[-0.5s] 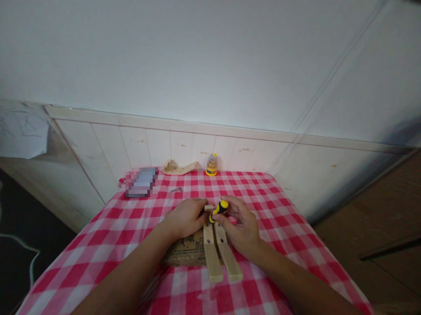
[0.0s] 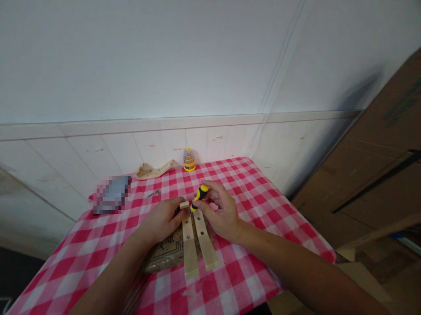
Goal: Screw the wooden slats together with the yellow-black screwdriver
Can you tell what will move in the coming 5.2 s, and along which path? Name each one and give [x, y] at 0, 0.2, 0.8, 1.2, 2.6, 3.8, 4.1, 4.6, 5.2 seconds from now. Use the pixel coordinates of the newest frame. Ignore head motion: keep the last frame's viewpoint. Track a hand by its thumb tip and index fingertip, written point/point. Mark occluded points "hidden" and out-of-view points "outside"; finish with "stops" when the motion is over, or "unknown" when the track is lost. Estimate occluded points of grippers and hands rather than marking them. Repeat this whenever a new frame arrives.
yellow-black screwdriver: [199, 197] [198, 198] [191, 205] [190, 203] [190, 203] [193, 204] [196, 202] [196, 205] [189, 204]
right hand: [195, 201]/[200, 182] [193, 204]/[197, 185] [192, 209]/[190, 191] [190, 207]/[190, 191] [190, 207]/[189, 191] [190, 207]/[194, 192] [195, 203]/[201, 187] [195, 207]/[198, 192] [192, 207]/[189, 191]

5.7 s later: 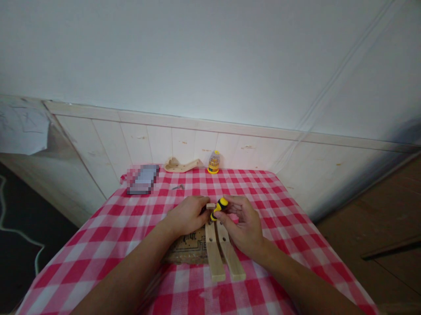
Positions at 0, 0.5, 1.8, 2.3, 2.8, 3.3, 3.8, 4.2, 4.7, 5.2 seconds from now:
yellow-black screwdriver: [219, 208] [222, 208] [225, 209] [230, 211] [221, 221] stops
right hand: [218, 212]/[222, 198] [218, 209]/[225, 196] [225, 209]/[229, 193] [230, 211]/[234, 194] [222, 224]/[223, 205] [220, 224]/[220, 206] [219, 222]/[227, 210] [217, 225]/[226, 211] [221, 228]/[221, 209] [220, 227]/[222, 208]

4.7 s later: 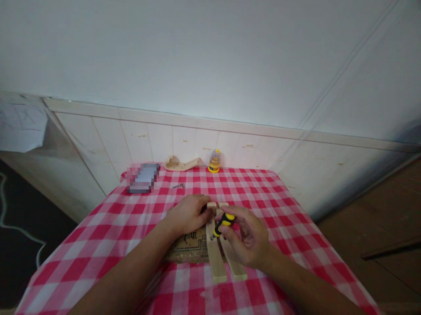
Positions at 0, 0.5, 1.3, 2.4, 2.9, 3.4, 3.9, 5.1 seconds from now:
yellow-black screwdriver: [224, 224] [224, 223] [226, 223] [224, 226] [226, 224] [236, 212] [239, 211] [242, 212]
left hand: [212, 209]/[208, 214] [210, 210]/[208, 214] [210, 210]/[209, 213] [211, 210]/[207, 213] [211, 210]/[209, 213] [210, 208]/[208, 211] [210, 208]/[208, 210] [197, 201]/[192, 211]
right hand: [222, 227]/[221, 208] [220, 226]/[223, 207] [215, 228]/[228, 212] [217, 229]/[223, 211] [214, 231]/[226, 213] [233, 204]/[243, 197] [238, 204]/[244, 195] [233, 216]/[237, 189]

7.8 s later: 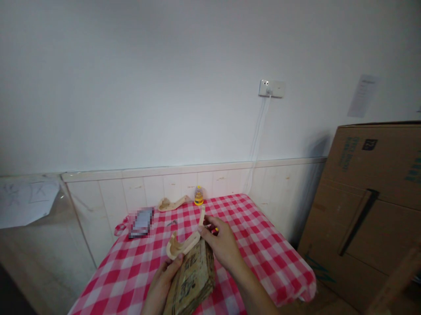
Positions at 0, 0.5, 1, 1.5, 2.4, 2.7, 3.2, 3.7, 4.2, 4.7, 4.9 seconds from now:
yellow-black screwdriver: [214, 229] [222, 232] [220, 230] [225, 225] [210, 217] stops
brown printed board with two wooden slats attached: [193, 270] [190, 258] [200, 245] [199, 247] [202, 248] [201, 250] [200, 249] [199, 249] [200, 242] stops
left hand: [184, 251]/[183, 255] [182, 236]/[174, 236] [192, 226]/[184, 227] [191, 230]/[185, 229] [186, 237]/[186, 234] [182, 235]/[185, 235] [182, 236]/[184, 236] [172, 221]/[170, 224] unknown
right hand: [200, 226]/[198, 216] [228, 238]/[225, 224] [224, 232]/[221, 228] [221, 222]/[216, 215] [215, 216]/[218, 215] [214, 223]/[214, 222] [214, 224]/[212, 223] [217, 222]/[214, 220] stops

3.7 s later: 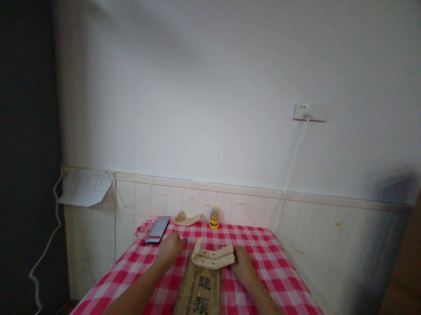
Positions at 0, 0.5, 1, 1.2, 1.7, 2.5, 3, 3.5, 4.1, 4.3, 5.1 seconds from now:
brown printed board with two wooden slats attached: [203, 283] [207, 275] [207, 272] [207, 274] [204, 282] [205, 276] [203, 285] [200, 283] [203, 257] stops
curved wooden slat: [189, 222] [189, 222] [191, 220] [190, 221] [189, 231] [209, 243] [227, 231] [219, 238] [211, 245] [210, 244] [208, 247]
right hand: [230, 257]/[226, 253] [232, 255]/[227, 249] [234, 257]/[228, 252] [234, 256]/[228, 252] [235, 239]/[232, 247] [228, 249]/[224, 245] [245, 239]/[243, 235] [239, 243]/[239, 236] [229, 245]/[232, 240] [228, 242]/[232, 237] [216, 251]/[212, 242]

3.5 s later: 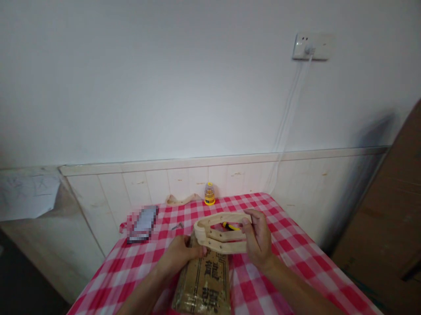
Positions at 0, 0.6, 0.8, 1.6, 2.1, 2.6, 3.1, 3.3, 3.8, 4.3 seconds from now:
brown printed board with two wooden slats attached: [207, 269] [205, 243] stops
curved wooden slat: [222, 218] [212, 229] stops
left hand: [206, 248]/[203, 241] [199, 240]/[199, 221] [200, 242]/[199, 222] [200, 240]/[198, 221] [201, 240]/[195, 223] [200, 239]/[197, 222] [201, 240]/[200, 221] stops
right hand: [246, 218]/[244, 210] [234, 223]/[236, 216] [233, 220]/[236, 212] [220, 234]/[213, 224] stops

